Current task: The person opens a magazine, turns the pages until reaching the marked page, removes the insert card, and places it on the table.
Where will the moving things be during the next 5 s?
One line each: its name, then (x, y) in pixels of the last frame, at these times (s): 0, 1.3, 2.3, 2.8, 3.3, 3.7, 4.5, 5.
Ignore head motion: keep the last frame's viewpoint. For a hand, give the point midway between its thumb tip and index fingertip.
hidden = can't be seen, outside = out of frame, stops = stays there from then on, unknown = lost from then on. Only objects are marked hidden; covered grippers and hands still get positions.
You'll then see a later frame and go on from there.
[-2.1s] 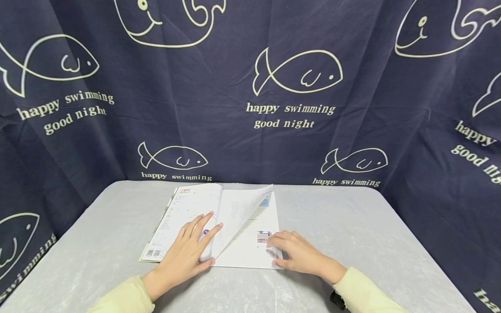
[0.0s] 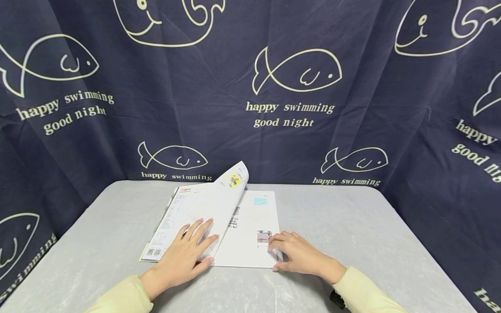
right hand: (276, 264) (279, 261) (280, 256) (278, 248) (278, 244) (275, 240) (275, 236) (278, 226)

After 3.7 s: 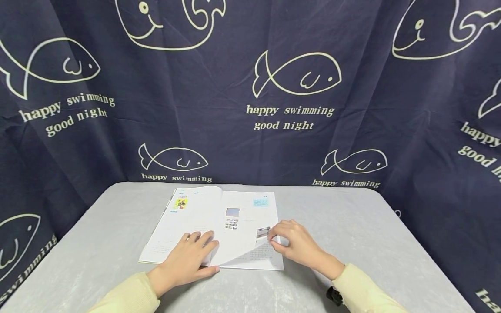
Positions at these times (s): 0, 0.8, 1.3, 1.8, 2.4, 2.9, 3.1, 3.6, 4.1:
left hand: (223, 257) (222, 255) (221, 252) (222, 247) (219, 242) (218, 241) (220, 243) stops
right hand: (274, 242) (273, 239) (276, 229) (275, 237) (274, 248) (274, 252) (274, 254) (274, 261) (275, 263)

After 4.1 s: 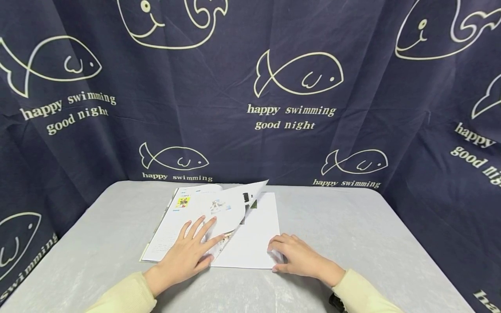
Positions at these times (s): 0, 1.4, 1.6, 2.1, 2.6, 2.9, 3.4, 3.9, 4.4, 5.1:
right hand: (275, 263) (277, 266) (277, 265) (280, 260) (279, 255) (279, 252) (275, 246) (274, 242) (274, 239) (278, 230)

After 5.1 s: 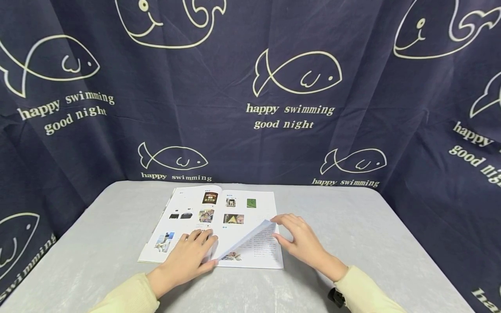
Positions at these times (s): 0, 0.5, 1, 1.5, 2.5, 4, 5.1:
right hand: (278, 229) (276, 234) (275, 243) (274, 248) (274, 254) (276, 265) (277, 264)

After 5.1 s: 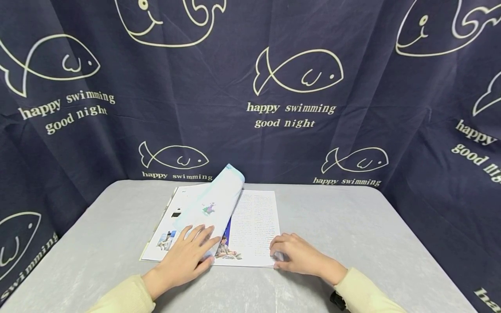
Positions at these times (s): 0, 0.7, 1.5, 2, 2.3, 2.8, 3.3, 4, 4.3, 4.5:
right hand: (278, 263) (280, 257) (277, 251) (275, 246) (274, 243) (272, 240) (272, 239) (273, 229) (276, 226) (277, 226)

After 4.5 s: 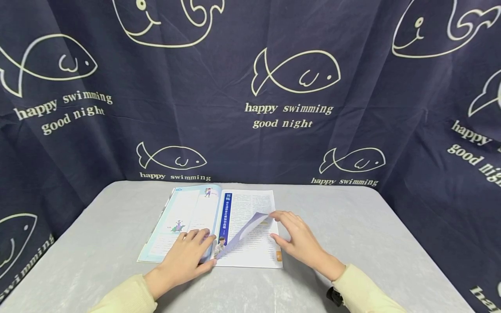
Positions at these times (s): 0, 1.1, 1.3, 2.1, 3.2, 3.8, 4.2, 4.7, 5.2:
right hand: (276, 227) (272, 248) (272, 252) (272, 259) (273, 262) stops

